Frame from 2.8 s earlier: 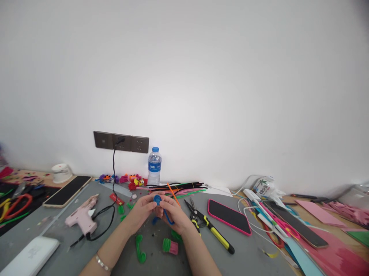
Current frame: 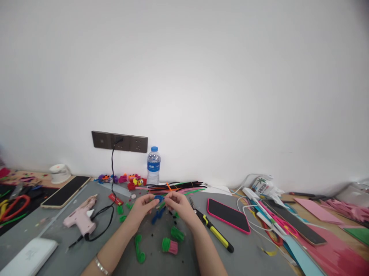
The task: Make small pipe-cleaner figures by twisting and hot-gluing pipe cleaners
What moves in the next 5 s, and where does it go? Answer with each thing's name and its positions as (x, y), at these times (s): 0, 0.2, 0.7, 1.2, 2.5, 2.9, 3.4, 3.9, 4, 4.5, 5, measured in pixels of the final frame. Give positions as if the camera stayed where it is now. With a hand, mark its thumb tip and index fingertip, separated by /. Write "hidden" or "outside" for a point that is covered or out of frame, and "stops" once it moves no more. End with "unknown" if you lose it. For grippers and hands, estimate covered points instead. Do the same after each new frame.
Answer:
blue coiled pipe cleaner: (160, 199) (160, 197) (160, 197) (157, 193) (155, 189) (153, 188) (152, 189) (151, 188) (151, 188) (147, 185) (147, 186)
pink hot glue gun: (81, 217) (81, 217) (81, 217) (81, 217) (81, 217) (76, 215) (80, 206) (157, 169) (172, 172) (181, 192) (170, 198)
left hand: (160, 199)/(157, 203) (160, 198)/(158, 200) (158, 196)/(156, 202) (157, 194)/(154, 198) (154, 192)/(156, 199) (151, 192)/(151, 195) (153, 193)/(151, 195) (153, 189)/(153, 193) (154, 191)/(152, 194) (151, 188)/(146, 190) (151, 189)/(146, 191)
right hand: (164, 198)/(167, 202) (165, 197)/(167, 202) (166, 197)/(167, 202) (171, 189)/(170, 190) (121, 217)/(125, 223) (67, 243)/(84, 208) (86, 219)/(92, 199) (152, 187)/(144, 189) (163, 188)/(157, 188) (178, 197)/(169, 203) (168, 201)/(157, 206)

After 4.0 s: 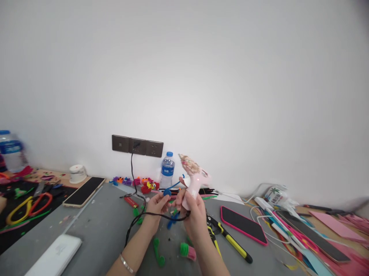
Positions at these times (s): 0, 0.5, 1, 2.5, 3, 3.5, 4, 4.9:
pink hot glue gun: (195, 176) (199, 197) (189, 203) (189, 203) (189, 203) (194, 202) (111, 218) (99, 219)
left hand: (170, 194)/(167, 198) (167, 192)/(162, 193) (167, 192)/(162, 194) (166, 192)/(162, 197) (166, 192)/(161, 196) (165, 191)/(159, 194) (168, 195)/(165, 198) unknown
right hand: (186, 191)/(178, 192) (197, 201)/(186, 207) (187, 205)/(175, 210) (187, 205)/(177, 213) (187, 206)/(178, 215) (190, 208)/(181, 215) (115, 247)/(120, 220) (147, 198)/(142, 196)

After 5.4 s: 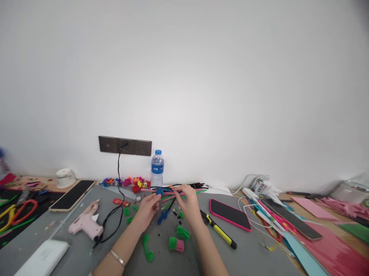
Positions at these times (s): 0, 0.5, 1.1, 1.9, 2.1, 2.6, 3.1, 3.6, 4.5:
left hand: (161, 195)/(159, 197) (160, 196)/(158, 199) (158, 193)/(156, 197) (157, 193)/(154, 196) (157, 193)/(155, 197) (157, 193)/(155, 198) (157, 193)/(155, 197) (158, 194)/(156, 199) (159, 195)/(155, 203)
right hand: (176, 191)/(174, 192) (174, 196)/(172, 197) (170, 199)/(169, 201) (164, 199)/(164, 203) (164, 197)/(165, 202) (163, 199)/(164, 203) (163, 199)/(165, 203) (160, 203)/(163, 206) (160, 204)/(163, 205)

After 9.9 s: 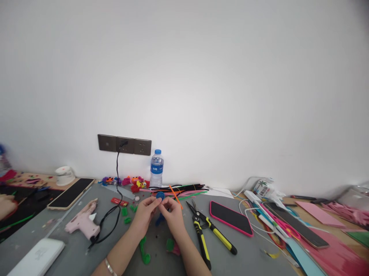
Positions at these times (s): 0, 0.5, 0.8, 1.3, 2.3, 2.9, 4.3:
blue coiled pipe cleaner: (160, 195) (160, 196) (160, 195) (159, 195) (159, 196) (159, 195) (164, 205)
left hand: (162, 199)/(158, 206) (161, 198)/(160, 205) (161, 198)/(159, 203) (160, 198)/(156, 206) (161, 198)/(156, 206) (161, 198)/(160, 204) (163, 208)/(158, 213)
right hand: (159, 204)/(161, 209) (159, 204)/(162, 209) (159, 203)/(162, 208) (159, 203)/(161, 207) (162, 204)/(159, 208) (160, 204)/(159, 208) (168, 202)/(167, 205)

